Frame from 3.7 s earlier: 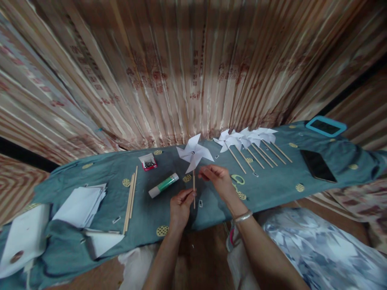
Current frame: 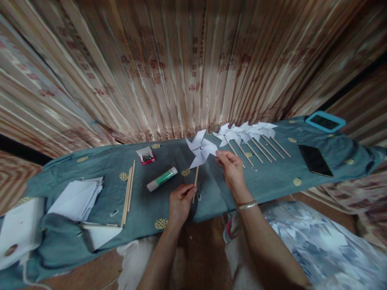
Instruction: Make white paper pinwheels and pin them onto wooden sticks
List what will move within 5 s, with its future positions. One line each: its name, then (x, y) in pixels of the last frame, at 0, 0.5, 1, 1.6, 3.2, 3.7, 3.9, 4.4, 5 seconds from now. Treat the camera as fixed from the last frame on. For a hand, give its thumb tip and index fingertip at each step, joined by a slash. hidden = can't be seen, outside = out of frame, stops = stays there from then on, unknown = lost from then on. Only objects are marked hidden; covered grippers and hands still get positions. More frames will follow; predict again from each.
white paper pinwheel on a wooden stick: (200, 151) (198, 150) (196, 149) (196, 148) (221, 138) stops
left hand: (197, 188)/(197, 186) (195, 187)/(196, 186) (194, 187)/(196, 184) (195, 187)/(197, 184) (193, 193)/(195, 189) outside unknown
right hand: (216, 152)/(217, 157) (212, 154)/(213, 161) (203, 161)/(206, 169) (191, 170)/(193, 175) (201, 167)/(200, 164) (189, 178)/(187, 179) stops

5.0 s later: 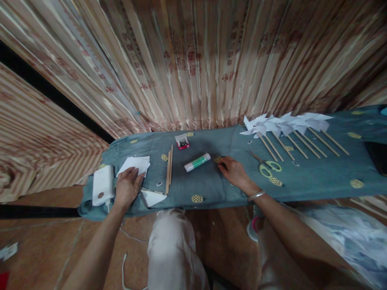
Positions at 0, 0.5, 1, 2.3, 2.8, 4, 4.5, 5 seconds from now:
square sheet of white paper: (135, 166) (134, 167) (134, 167) (232, 178) (231, 177) stops
left hand: (142, 174)/(139, 171) (135, 175)/(136, 173) (133, 174)/(133, 176) (233, 193)/(229, 196) (223, 182)/(225, 184) (237, 201)/(240, 180) (239, 201)/(236, 183) (237, 201)/(236, 183)
right hand: (221, 166)/(217, 165) (221, 165)/(217, 165) (220, 166)/(217, 166) (245, 188)/(237, 186) (239, 181)/(238, 184) (240, 177)/(238, 178) (240, 176)/(238, 178) (237, 180)/(236, 173)

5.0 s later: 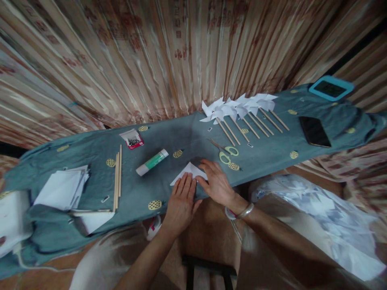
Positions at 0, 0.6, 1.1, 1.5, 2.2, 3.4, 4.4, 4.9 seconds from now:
square sheet of white paper: (189, 172) (191, 174) (191, 174) (194, 172) (191, 183) (187, 178) stops
left hand: (199, 197)/(197, 179) (175, 204)/(174, 186) (185, 185)/(182, 167) (192, 181)/(196, 182) (186, 192)/(193, 186) (189, 197)/(193, 182) (196, 202)/(192, 182) (196, 203)/(192, 183)
right hand: (197, 175)/(197, 168) (213, 176)/(207, 166) (199, 179)/(199, 176) (201, 183)/(203, 186) (209, 187)/(194, 183) (196, 175)/(197, 179) (195, 174)/(197, 178) (194, 177)/(194, 174)

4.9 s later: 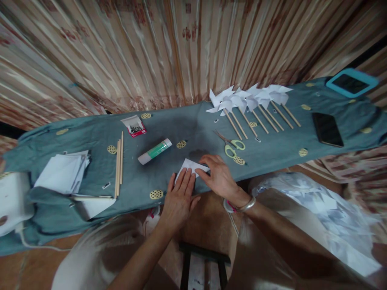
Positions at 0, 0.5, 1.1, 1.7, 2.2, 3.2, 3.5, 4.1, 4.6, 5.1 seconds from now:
square sheet of white paper: (190, 169) (191, 169) (190, 172) (188, 165) (188, 156) (169, 143) (166, 141) (174, 140) (158, 135) (171, 138)
scissors with light green handles: (229, 144) (229, 144) (229, 144) (229, 144) (229, 144) (215, 154) (206, 147) (198, 137) (193, 171) (198, 171)
left hand: (198, 194)/(195, 175) (193, 195)/(193, 176) (172, 206)/(174, 187) (179, 178)/(170, 160) (190, 162)/(186, 170) (163, 143)/(161, 140) (160, 142)/(158, 139) (167, 141)/(166, 141) (153, 137)/(151, 134) (165, 139)/(163, 138)
right hand: (197, 169)/(198, 166) (201, 172)/(199, 161) (212, 165)/(205, 161) (206, 167)/(203, 166) (207, 159)/(202, 157) (211, 153)/(212, 149) (199, 150)/(198, 147) (182, 144)/(192, 135) (191, 183)/(185, 176) (194, 182)/(188, 177)

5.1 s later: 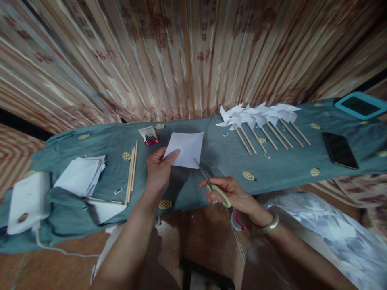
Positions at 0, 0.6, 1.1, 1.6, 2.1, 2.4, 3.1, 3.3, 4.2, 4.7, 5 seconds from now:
square sheet of white paper: (185, 150) (187, 151) (187, 152) (189, 153) (191, 154) (193, 155) (193, 156) (194, 156) (194, 160) (213, 174) (214, 155)
scissors with light green handles: (210, 184) (209, 185) (209, 184) (209, 184) (210, 182) (210, 183) (209, 182) (209, 182) (246, 159) (231, 166) (234, 153)
left hand: (180, 151)/(178, 149) (182, 152)/(179, 150) (182, 152)/(179, 151) (184, 155)/(181, 153) (187, 156)/(184, 155) (188, 157)/(185, 155) (190, 157)/(187, 155) (190, 158)/(187, 155) (190, 160)/(187, 157) (208, 167)/(205, 165) (225, 170)/(218, 161)
right hand: (206, 195)/(199, 189) (206, 196)/(200, 190) (205, 197)/(201, 191) (205, 196)/(201, 190) (205, 195)/(202, 189) (205, 195)/(202, 188) (205, 195)/(203, 189) (206, 195)/(204, 189) (231, 171)/(232, 160) (223, 170)/(222, 158) (223, 159)/(226, 150)

